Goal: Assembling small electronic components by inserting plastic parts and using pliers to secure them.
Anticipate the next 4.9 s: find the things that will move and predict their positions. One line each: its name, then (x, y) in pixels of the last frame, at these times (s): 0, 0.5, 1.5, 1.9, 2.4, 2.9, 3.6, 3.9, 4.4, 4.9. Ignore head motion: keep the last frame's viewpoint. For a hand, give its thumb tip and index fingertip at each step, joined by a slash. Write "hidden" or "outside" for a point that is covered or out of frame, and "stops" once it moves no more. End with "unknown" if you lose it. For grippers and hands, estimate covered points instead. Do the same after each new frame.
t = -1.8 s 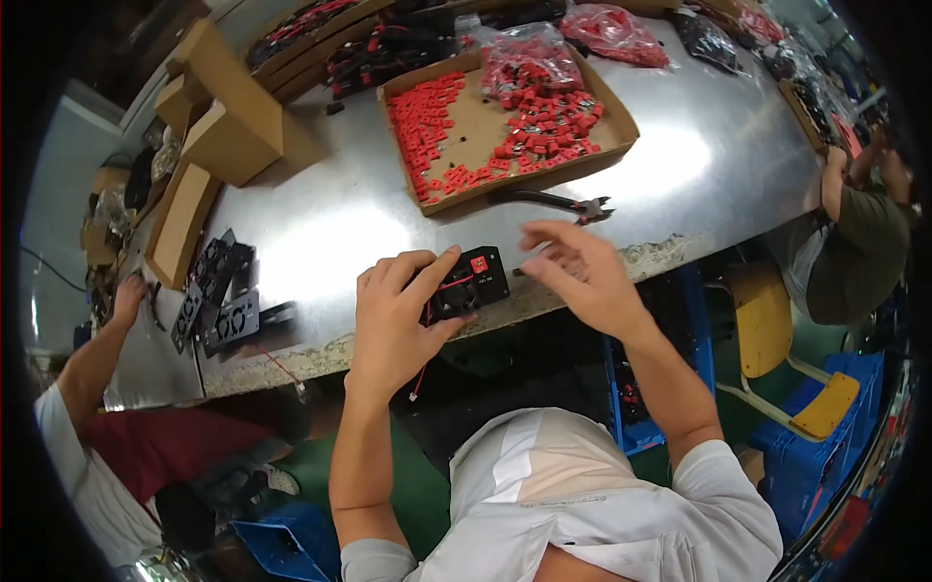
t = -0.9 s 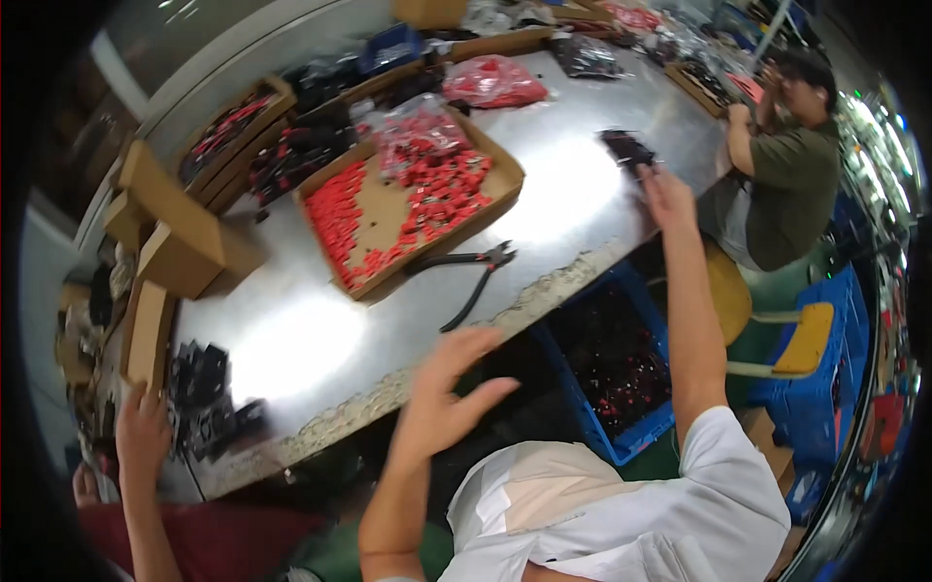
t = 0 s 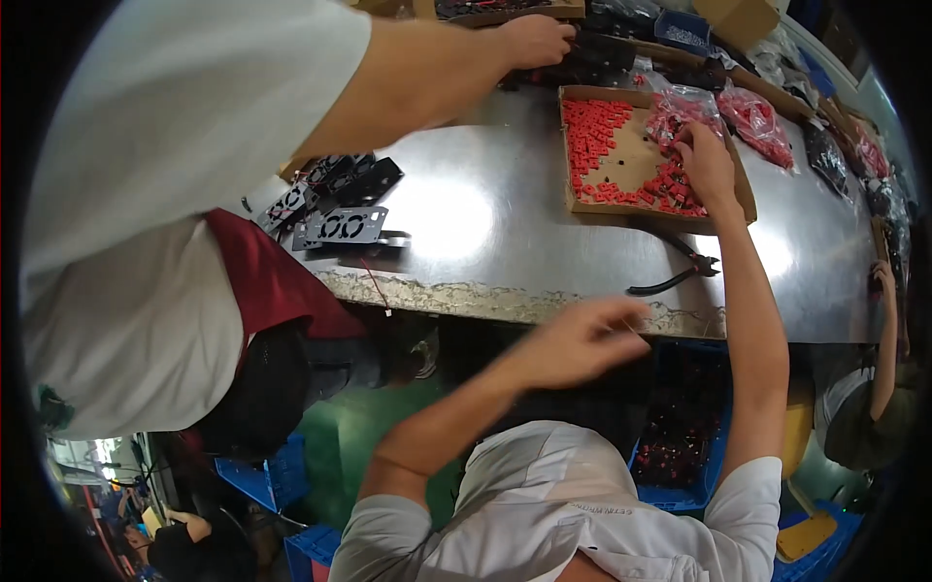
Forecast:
black dual-fan bracket assembly: (347, 227) (382, 240) (456, 217) (450, 200) (532, 231) (550, 265) (579, 268) (573, 269) (565, 284) (542, 306)
red plastic socket connector: hidden (657, 297) (701, 272) (696, 293) (608, 302) (615, 281) (615, 293) (576, 320) (614, 308) (625, 311)
left hand: (636, 343)/(641, 315) (368, 233)/(364, 206) (466, 258)/(481, 224) (429, 226)/(430, 197) (459, 232)/(474, 200) (477, 253)/(498, 222) (575, 311)/(574, 240) (565, 280)/(566, 248) (540, 282)/(568, 266) (508, 306)/(550, 300)
right hand: (682, 144)/(689, 137) (666, 300)/(673, 287) (709, 269)/(708, 251) (707, 297)/(712, 273) (607, 320)/(607, 290) (620, 283)/(610, 264) (612, 307)/(609, 284) (571, 328)/(573, 305) (635, 308)/(609, 289) (635, 314)/(620, 296)

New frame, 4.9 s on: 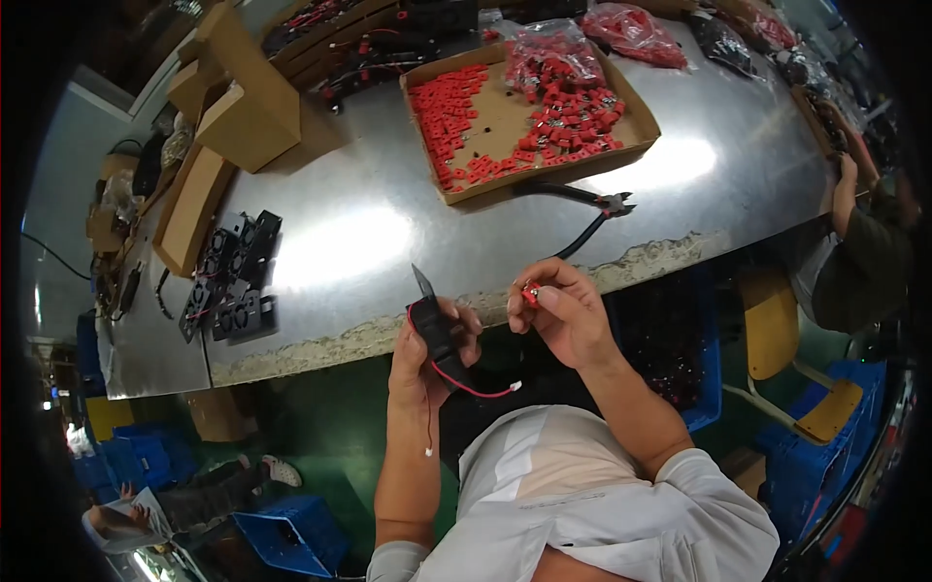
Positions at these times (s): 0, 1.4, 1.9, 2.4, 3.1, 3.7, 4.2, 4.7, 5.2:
black dual-fan bracket assembly: (435, 329) (603, 325) (602, 356) (482, 301) (435, 290) (433, 306) (466, 287) (474, 299) (450, 291)
red plastic socket connector: (532, 295) hidden hidden (558, 266) (499, 262) (465, 269) (486, 263) hidden hidden
left hand: (404, 340)/(452, 311) (580, 303)/(619, 302) (574, 338)/(615, 329) (481, 313)/(471, 261) (466, 328)/(421, 238) (462, 343)/(430, 257) (469, 318)/(467, 256) (487, 314)/(475, 251) (472, 300)/(484, 274)

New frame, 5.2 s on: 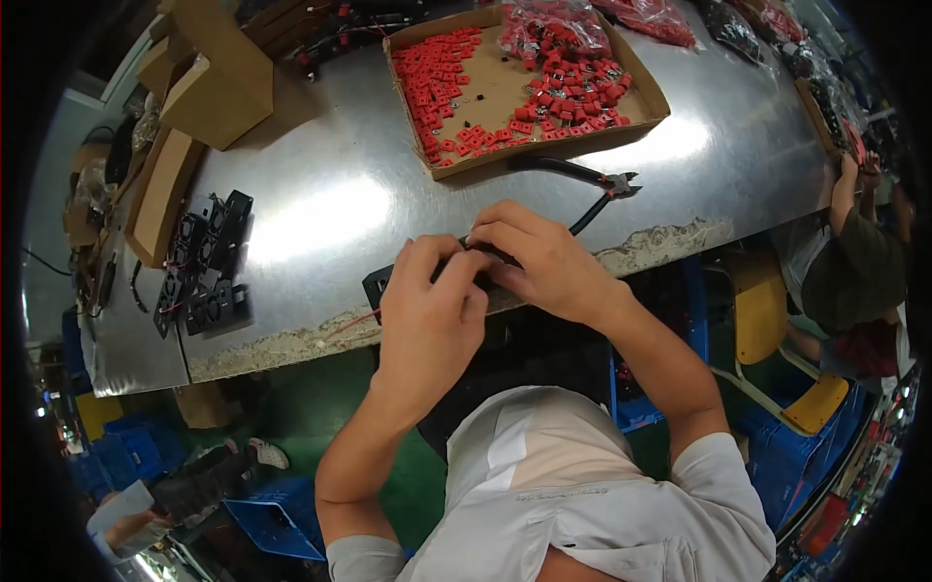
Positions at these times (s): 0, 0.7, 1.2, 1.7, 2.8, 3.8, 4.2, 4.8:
left hand: (462, 287)/(476, 258) (454, 305)/(456, 238) (455, 305)/(447, 237) (452, 309)/(449, 238) (455, 309)/(456, 235) (464, 310)/(457, 237) stops
right hand: (489, 267)/(477, 242) (485, 248)/(471, 224) (487, 253)/(476, 230) (483, 260)/(475, 239) (486, 256)/(481, 239) stops

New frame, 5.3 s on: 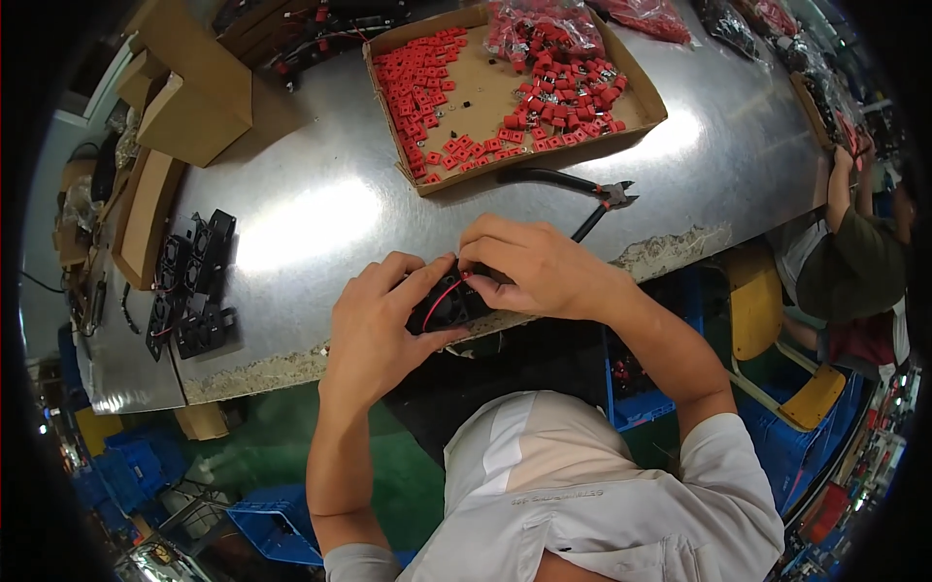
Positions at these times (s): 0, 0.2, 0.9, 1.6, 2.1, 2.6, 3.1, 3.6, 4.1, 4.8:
black dual-fan bracket assembly: (449, 301) (447, 304) (452, 297) (451, 290) (449, 297) (446, 295) (443, 293) (451, 289) (457, 284) (460, 285)
black-handled cutting pliers: (594, 196) (594, 196) (594, 196) (594, 196) (594, 196) (594, 196) (594, 196) (568, 214) (540, 212) (507, 226)
right hand: (477, 284)/(470, 266) (479, 288)/(470, 270) (505, 243)/(495, 224) (496, 142)/(488, 131) (476, 276)/(471, 261) (473, 278)/(469, 260) (487, 300)/(478, 270) (558, 235)/(555, 161) (674, 134)/(508, 151) (619, 150)/(458, 193)

